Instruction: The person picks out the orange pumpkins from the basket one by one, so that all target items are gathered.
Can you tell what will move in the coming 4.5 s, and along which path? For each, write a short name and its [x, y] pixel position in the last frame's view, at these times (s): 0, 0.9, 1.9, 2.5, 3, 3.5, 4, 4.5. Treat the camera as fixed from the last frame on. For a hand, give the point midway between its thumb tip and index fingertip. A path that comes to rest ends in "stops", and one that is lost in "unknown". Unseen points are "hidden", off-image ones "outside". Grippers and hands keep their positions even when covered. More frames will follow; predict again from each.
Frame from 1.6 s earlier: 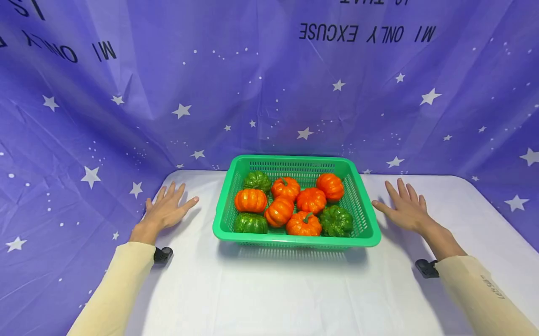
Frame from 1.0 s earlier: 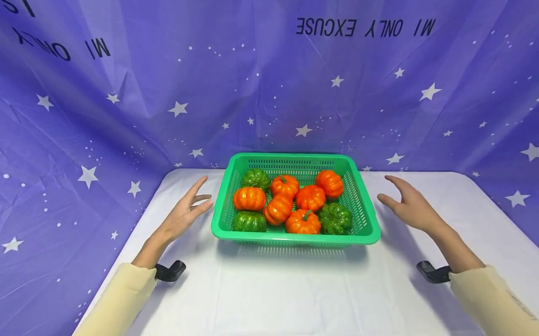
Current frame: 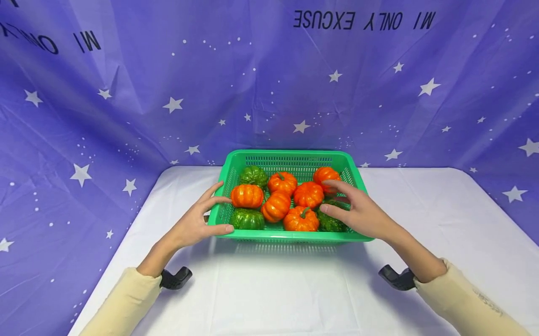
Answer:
orange pumpkin: [301, 220] [301, 220] [299, 220] [299, 220] [300, 219] [300, 215] [304, 209] [312, 207]
right hand: [320, 196] [295, 212] [294, 220] [295, 219] [295, 218] [293, 213] [295, 207] [303, 205]

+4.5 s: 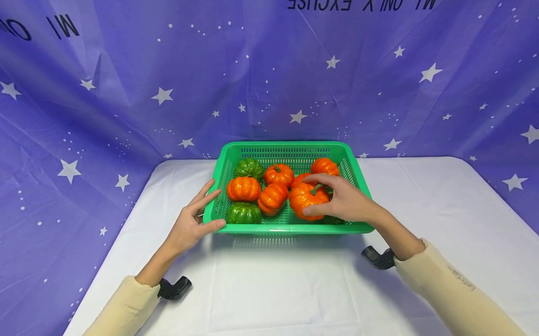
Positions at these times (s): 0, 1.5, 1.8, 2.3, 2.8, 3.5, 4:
orange pumpkin: [309, 201] [362, 191] [375, 189] [390, 181] [394, 184] [391, 189] [393, 191]
right hand: [300, 198] [361, 187] [374, 182] [393, 174] [398, 177] [395, 182] [397, 184]

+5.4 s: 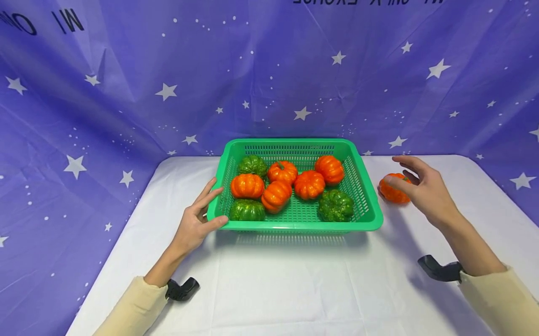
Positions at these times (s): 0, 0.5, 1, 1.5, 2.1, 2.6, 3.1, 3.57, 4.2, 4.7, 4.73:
orange pumpkin: [277, 196] [277, 196] [277, 196] [277, 196] [277, 196] [278, 200] [279, 200] [278, 199] [279, 196] [294, 188] [296, 187]
right hand: [388, 168] [345, 182] [304, 190] [280, 191] [273, 189] [275, 195] [275, 194] [276, 194] [279, 189] [296, 184] [298, 184]

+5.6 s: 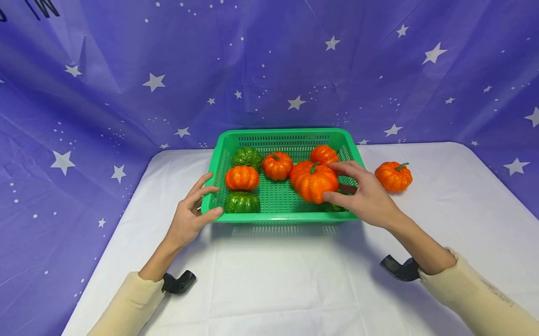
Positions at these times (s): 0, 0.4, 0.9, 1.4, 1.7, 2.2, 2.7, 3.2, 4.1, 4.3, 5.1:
orange pumpkin: [317, 183] [339, 175] [370, 171] [408, 169] [425, 169] [440, 171] [438, 176] [431, 178] stops
right hand: [324, 180] [347, 173] [381, 172] [416, 170] [433, 169] [446, 171] [447, 175] [440, 177] [449, 177] [450, 177] [383, 166]

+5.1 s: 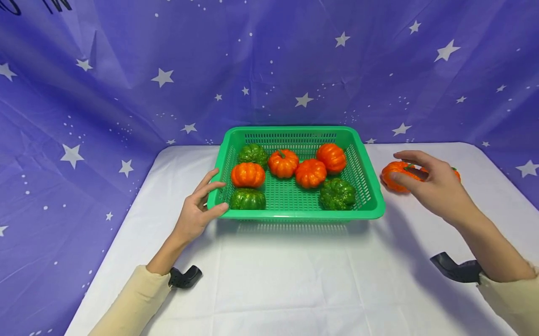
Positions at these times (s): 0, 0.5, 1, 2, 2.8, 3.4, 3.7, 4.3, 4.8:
orange pumpkin: [248, 175] [248, 175] [248, 175] [248, 175] [247, 174] [250, 171] [254, 169] [274, 169] [291, 168]
right hand: [391, 166] [320, 170] [264, 175] [248, 170] [246, 171] [249, 169] [253, 168] [274, 164] [296, 163]

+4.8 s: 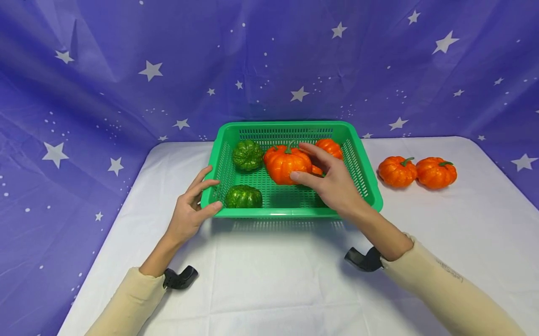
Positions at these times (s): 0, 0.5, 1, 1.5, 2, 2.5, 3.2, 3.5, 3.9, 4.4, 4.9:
orange pumpkin: [287, 165] [313, 165] [355, 165] [396, 178] [413, 192] [416, 197] stops
right hand: [292, 160] [321, 160] [364, 166] [406, 182] [421, 190] [423, 195] [422, 199] [421, 198] [420, 197] [431, 193] [431, 184]

